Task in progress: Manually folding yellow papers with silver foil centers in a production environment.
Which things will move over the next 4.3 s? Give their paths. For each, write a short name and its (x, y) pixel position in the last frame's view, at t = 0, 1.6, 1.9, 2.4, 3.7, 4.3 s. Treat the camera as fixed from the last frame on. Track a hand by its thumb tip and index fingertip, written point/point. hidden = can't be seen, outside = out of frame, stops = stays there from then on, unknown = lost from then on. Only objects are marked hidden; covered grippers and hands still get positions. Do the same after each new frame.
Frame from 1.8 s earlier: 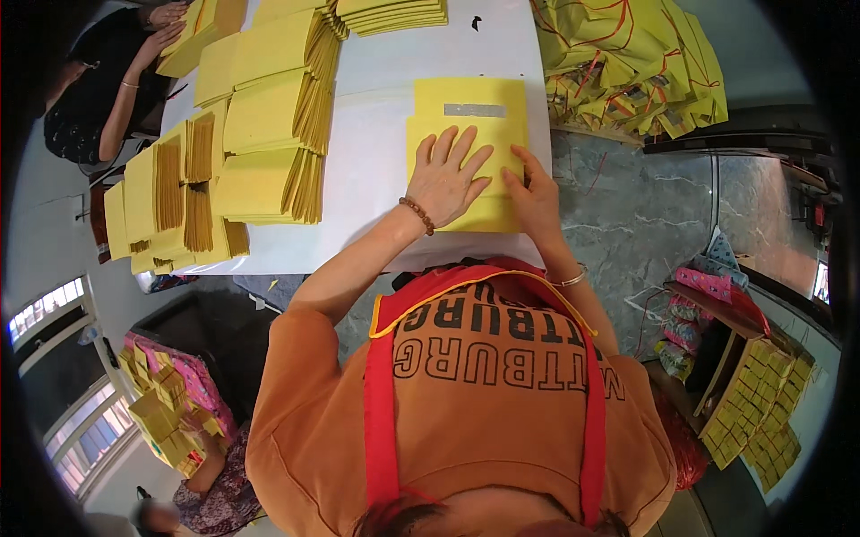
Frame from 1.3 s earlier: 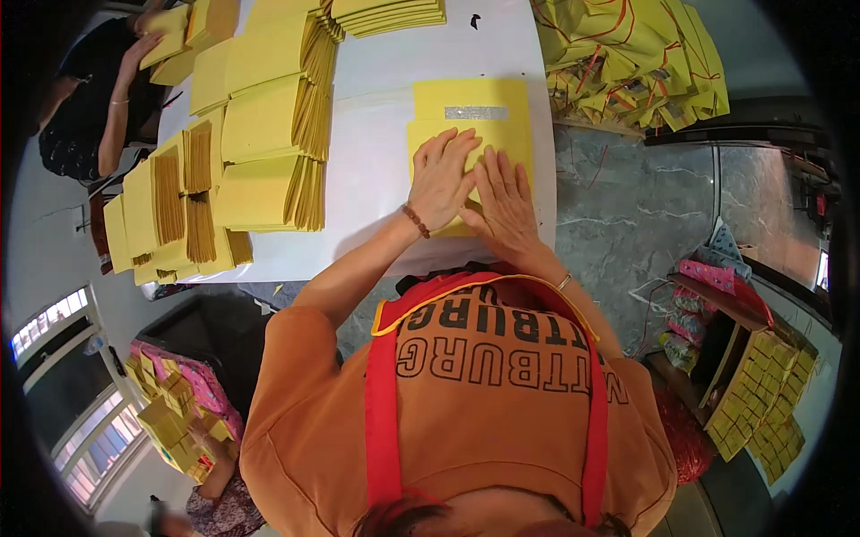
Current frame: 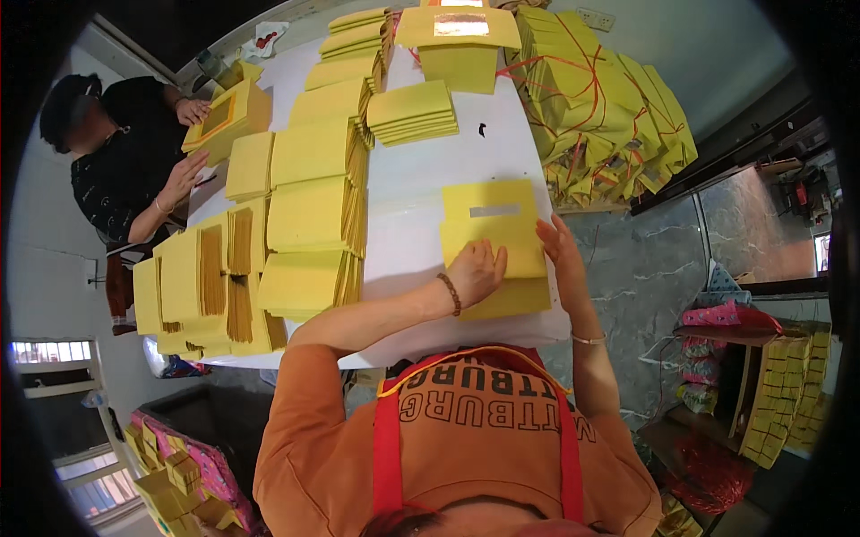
bunch of yellow foil papers: (493, 250) (406, 104) (407, 109) (421, 110) stops
left hand: (492, 271)/(503, 244) (414, 139)/(419, 104) (451, 141)/(454, 109) (495, 235)/(505, 227) (510, 229)/(508, 234) (499, 227)/(504, 232)
right hand: (561, 234)/(552, 214) (537, 264)/(542, 243) (543, 264)/(546, 244) (528, 261)/(537, 240) (520, 271)/(526, 243) (534, 236)/(524, 226)

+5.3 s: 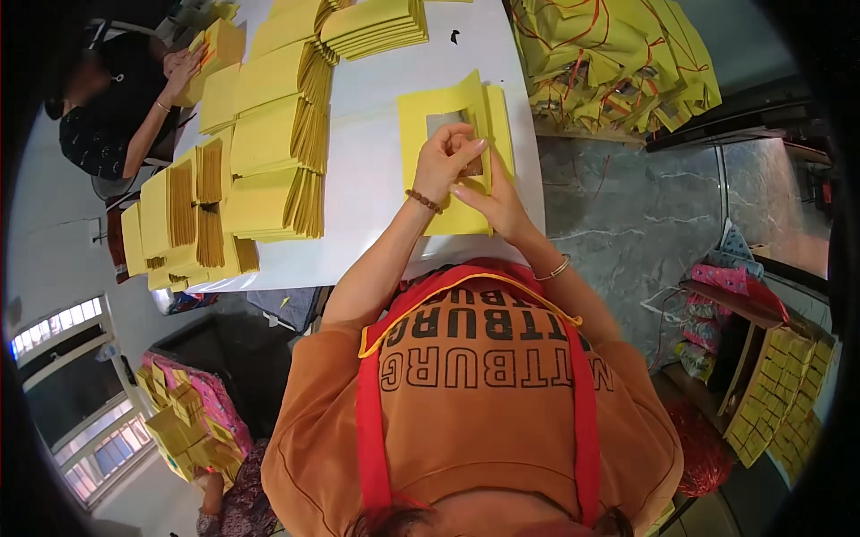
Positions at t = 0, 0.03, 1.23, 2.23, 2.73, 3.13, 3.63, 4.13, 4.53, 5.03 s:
left hand: (479, 142)/(473, 134) (480, 144)/(473, 134) (463, 143)/(457, 118) (478, 150)/(468, 123) (473, 150)/(466, 128) (468, 142)/(466, 126) (477, 152)/(472, 126) (490, 158)/(469, 123) (476, 152)/(473, 127) (487, 157)/(473, 128)
right hand: (458, 186)/(473, 140) (456, 187)/(474, 138) (456, 199)/(473, 140) stops

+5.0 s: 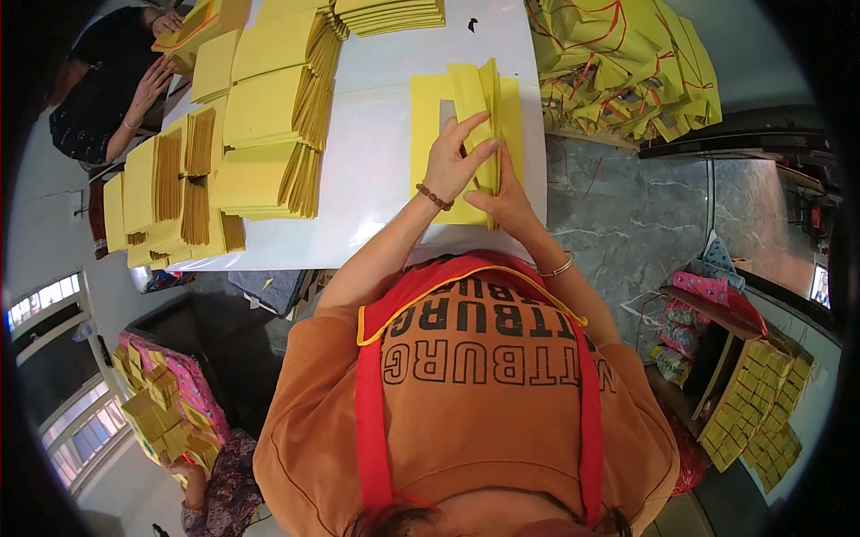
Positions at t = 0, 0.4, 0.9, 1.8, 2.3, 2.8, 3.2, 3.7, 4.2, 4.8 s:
left hand: (497, 148)/(484, 117) (488, 142)/(486, 118) (492, 144)/(483, 118) (487, 140)/(483, 120) (495, 144)/(485, 121) (495, 142)/(487, 121) (485, 140)/(481, 128) (488, 138)/(482, 116) (489, 139)/(483, 122) (469, 132)/(471, 117)

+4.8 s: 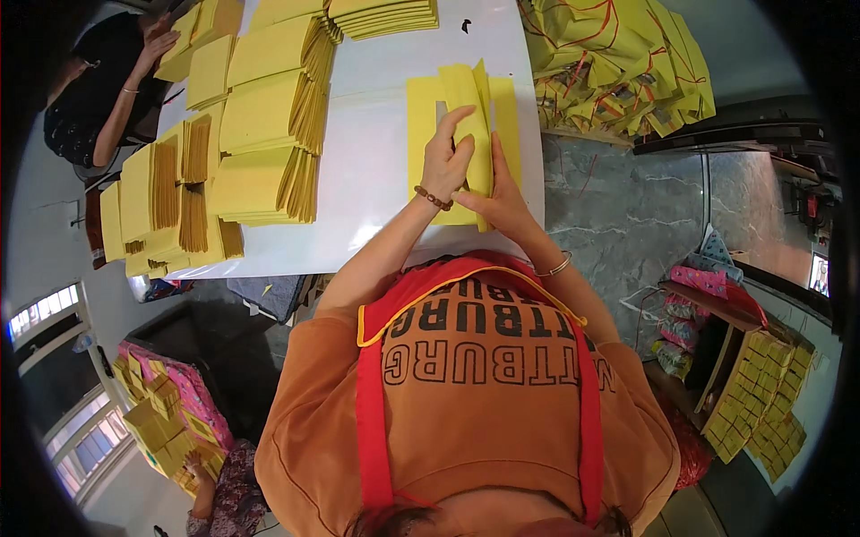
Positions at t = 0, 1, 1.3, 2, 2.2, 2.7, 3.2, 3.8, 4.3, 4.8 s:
bunch of yellow foil papers: (454, 148) (453, 148) (452, 148) (467, 150) (469, 142) (461, 185) (464, 182) (461, 170) stops
left hand: (466, 133)/(468, 118) (472, 138)/(466, 136) (469, 137)/(462, 129) (416, 127)/(415, 95) (411, 153)/(405, 116) (433, 210)/(438, 191) (426, 205)/(433, 183) (426, 174)/(419, 169) (424, 161)/(411, 153) (451, 165)/(447, 130)
right hand: (455, 195)/(491, 138) (473, 179)/(505, 131) (488, 162)/(512, 122) (507, 156)/(498, 141) (510, 152)/(499, 139) (530, 201)/(535, 171) (511, 204)/(504, 180) (503, 178)/(508, 161) (505, 170)/(515, 149) (501, 167)/(512, 148)

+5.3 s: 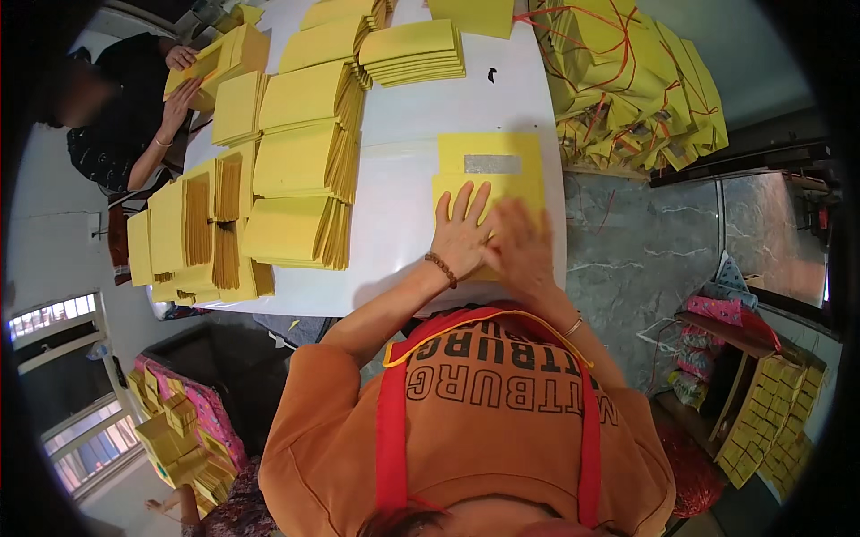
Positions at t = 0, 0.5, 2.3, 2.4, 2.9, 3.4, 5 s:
bunch of yellow foil papers: (488, 219) (486, 220) (407, 39) stops
left hand: (497, 236)/(502, 203) (479, 227)/(477, 186) (411, 62)/(415, 42) (411, 62)/(415, 42) (409, 65)/(425, 48) (406, 64)/(429, 53) (399, 72)/(426, 59)
right hand: (497, 239)/(509, 207) (478, 254)/(489, 214) (561, 230)/(566, 214) (559, 230)/(565, 215) (554, 230)/(562, 214) stops

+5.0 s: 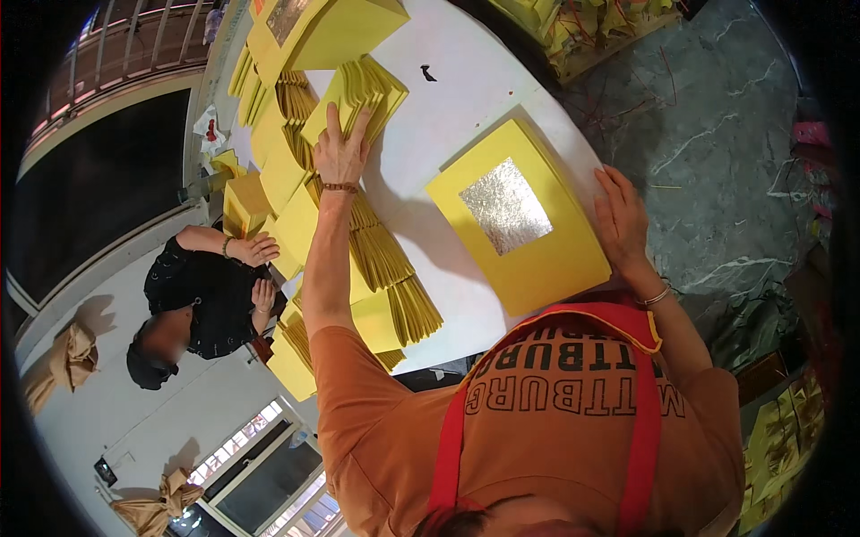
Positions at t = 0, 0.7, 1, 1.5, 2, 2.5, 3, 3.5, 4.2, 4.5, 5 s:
bunch of yellow foil papers: (332, 107) (343, 108) (350, 108) (349, 105) (348, 101) (334, 120) stops
left hand: (359, 135)/(364, 110) (394, 135)/(355, 104) (388, 131)/(360, 95) (385, 127)/(356, 86) (386, 122)/(355, 81) (425, 158)/(387, 131) (535, 252)/(526, 234) (526, 244)/(498, 227) (489, 226)/(486, 197) (497, 236)/(465, 224) (535, 190)/(538, 170)
right hand: (600, 200)/(601, 171) (604, 202)/(603, 175) (610, 200)/(609, 175) (612, 195)/(611, 170) (612, 189)/(610, 166) (611, 189)/(606, 168) (601, 178)/(593, 154) (580, 234)/(579, 186) unknown

